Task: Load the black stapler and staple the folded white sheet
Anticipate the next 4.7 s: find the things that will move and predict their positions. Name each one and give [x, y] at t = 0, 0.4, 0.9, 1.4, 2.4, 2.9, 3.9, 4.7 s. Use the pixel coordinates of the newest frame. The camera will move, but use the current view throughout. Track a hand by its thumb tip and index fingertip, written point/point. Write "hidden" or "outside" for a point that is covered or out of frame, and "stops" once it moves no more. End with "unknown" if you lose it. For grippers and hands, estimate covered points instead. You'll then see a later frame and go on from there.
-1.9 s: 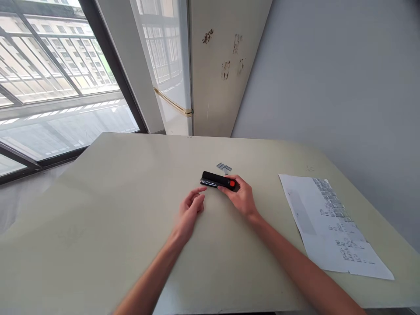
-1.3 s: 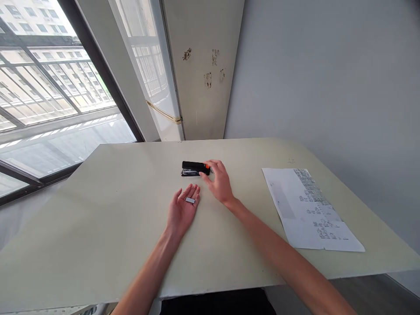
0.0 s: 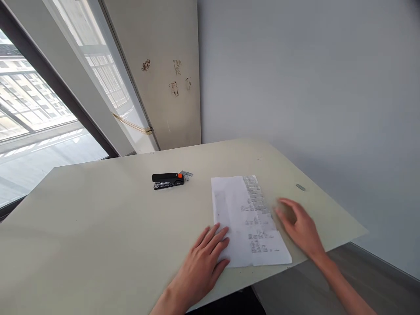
black stapler with orange button: [168, 180] [168, 180] [168, 180] [168, 184] [215, 194] [213, 197] [214, 204] [214, 203]
folded white printed sheet: [246, 220] [183, 250] [162, 250] [155, 247] stops
left hand: [229, 263]/[237, 242] [156, 299]/[163, 271] [150, 210]/[147, 197] [143, 203]/[142, 196] [138, 204]/[140, 196] [138, 203]/[138, 196] stops
right hand: [279, 212]/[279, 199] [214, 250]/[208, 223] [194, 245]/[189, 222] [177, 184]/[177, 176] [216, 198]/[218, 190] [214, 199]/[215, 193] [214, 207]/[214, 200] [215, 205]/[214, 199]

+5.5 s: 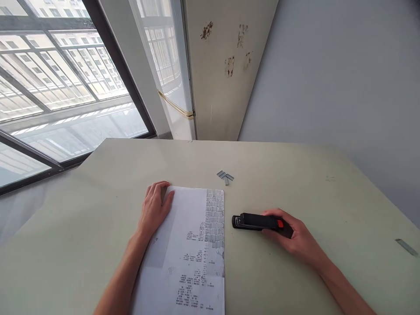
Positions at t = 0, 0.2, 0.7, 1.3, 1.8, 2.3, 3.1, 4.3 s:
black stapler with orange button: [262, 223] [262, 223] [262, 222] [264, 225] [263, 224] [265, 225] [272, 228] [275, 229]
left hand: [172, 192]/[171, 186] [172, 192]/[170, 185] [179, 200]/[181, 192] [202, 226]/[202, 202] [242, 233]/[245, 219] [247, 227]/[244, 224] [232, 186]/[228, 184] [240, 222]/[233, 221]
right hand: [264, 228]/[262, 220] [265, 228]/[263, 218] [266, 229]/[263, 219] [278, 224]/[265, 220] [282, 215]/[265, 215] [271, 230]/[263, 218] [275, 242]/[271, 226] [277, 240]/[272, 226]

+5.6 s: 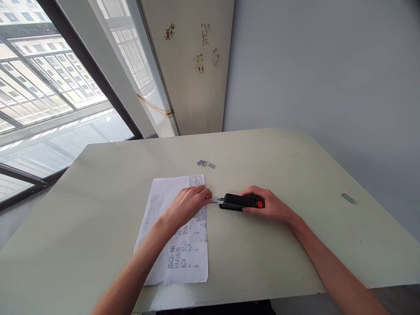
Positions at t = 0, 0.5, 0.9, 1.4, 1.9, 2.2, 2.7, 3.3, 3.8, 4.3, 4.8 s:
silver staple strip: [213, 200] [213, 201] [214, 201] [214, 202] [212, 200] [212, 201] [214, 201] [214, 201] [212, 201] [216, 202] [216, 212]
left hand: [212, 199]/[209, 201] [213, 202]/[212, 202] [216, 202]/[215, 201] [218, 203]/[214, 202] [212, 199]/[213, 199] [211, 201]/[216, 198] [213, 200]/[215, 198] [211, 200]/[215, 200] [211, 201]/[214, 200] [215, 203]/[217, 202] [214, 212]/[212, 214]

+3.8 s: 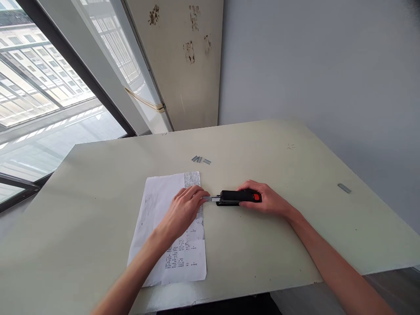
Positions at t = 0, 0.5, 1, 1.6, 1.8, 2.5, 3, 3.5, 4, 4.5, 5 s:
black stapler with orange button: [239, 197] [239, 196] [237, 199] [237, 201] [236, 202] [232, 221] [232, 226] [225, 229] [218, 232] stops
folded white printed sheet: [169, 224] [169, 224] [169, 224] [169, 224] [162, 231] [161, 251] [167, 251] [169, 252] [175, 252] [172, 255] [179, 251]
silver staple strip: [207, 199] [211, 199] [211, 209] hidden hidden hidden hidden hidden hidden hidden hidden
left hand: [206, 198]/[210, 197] [210, 200]/[212, 199] [209, 210]/[208, 212] [222, 202]/[214, 202] [202, 216]/[201, 204] [173, 310]/[180, 277] [177, 298]/[205, 277] [197, 270]/[202, 242] [212, 278]/[218, 246] [208, 281]/[215, 249] [216, 273]/[221, 244]
right hand: [240, 204]/[237, 194] [240, 204]/[237, 195] [240, 204]/[235, 195] [238, 207]/[234, 198] [238, 207]/[234, 198] [236, 228]/[232, 219] [236, 235]/[230, 222] [210, 209]/[210, 194] [199, 210]/[204, 194] unknown

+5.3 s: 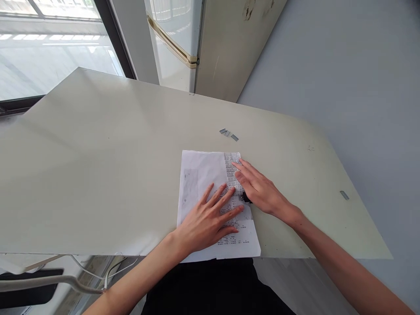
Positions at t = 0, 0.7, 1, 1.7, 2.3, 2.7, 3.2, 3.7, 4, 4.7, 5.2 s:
black stapler with orange button: [247, 198] [244, 197] [242, 198] [242, 198] [264, 195] [262, 195] [290, 197] [312, 192] [316, 187] [251, 157] [246, 158]
folded white printed sheet: [215, 203] [215, 203] [214, 202] [216, 202] [216, 203] [208, 204] [212, 210] [289, 193] [305, 184] [305, 191] [305, 191]
left hand: [237, 231]/[245, 208] [238, 231]/[245, 207] [238, 230]/[245, 206] [237, 229]/[244, 206] [237, 231]/[243, 207] [228, 231]/[237, 207] [193, 233]/[204, 207] [282, 208]/[289, 193] [299, 195]/[303, 185] [225, 143]/[224, 147] [230, 161]/[231, 159]
right hand: [236, 172]/[232, 163] [235, 172]/[230, 163] [233, 174]/[227, 164] [234, 175]/[228, 165] [231, 176]/[226, 161] [260, 204]/[252, 187] [300, 205]/[300, 197] [330, 199]/[324, 191] [335, 195]/[330, 187] [255, 160]/[249, 153] [262, 153]/[249, 152]

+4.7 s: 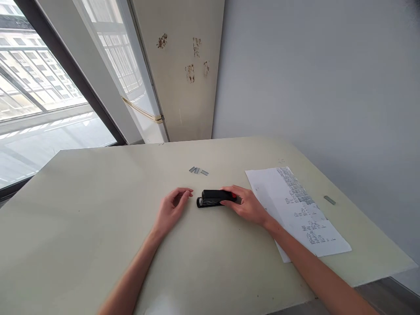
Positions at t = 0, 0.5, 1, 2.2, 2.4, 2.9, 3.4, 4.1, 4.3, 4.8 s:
black stapler with orange button: [219, 198] [216, 198] [216, 199] [217, 200] [215, 202] [212, 206] [217, 203] [222, 195] [220, 195] [181, 180]
silver staple strip: hidden hidden hidden hidden hidden hidden [185, 206] [190, 211] [185, 210] [175, 208]
left hand: [189, 191]/[193, 193] [201, 206]/[203, 202] [199, 208]/[200, 190] [165, 186]/[171, 188] [168, 185]/[174, 186] [179, 192]/[192, 189] [183, 193]/[190, 195] [203, 210]/[204, 191] [185, 197]/[188, 193] [170, 192]/[180, 192]
right hand: [222, 200]/[218, 193] [227, 191]/[219, 190] [232, 188]/[223, 187] [219, 205]/[219, 195] [221, 206]/[219, 198] [226, 210]/[214, 214] [231, 207]/[221, 209] [225, 201]/[229, 195] [221, 200]/[226, 193] [184, 186]/[186, 178]

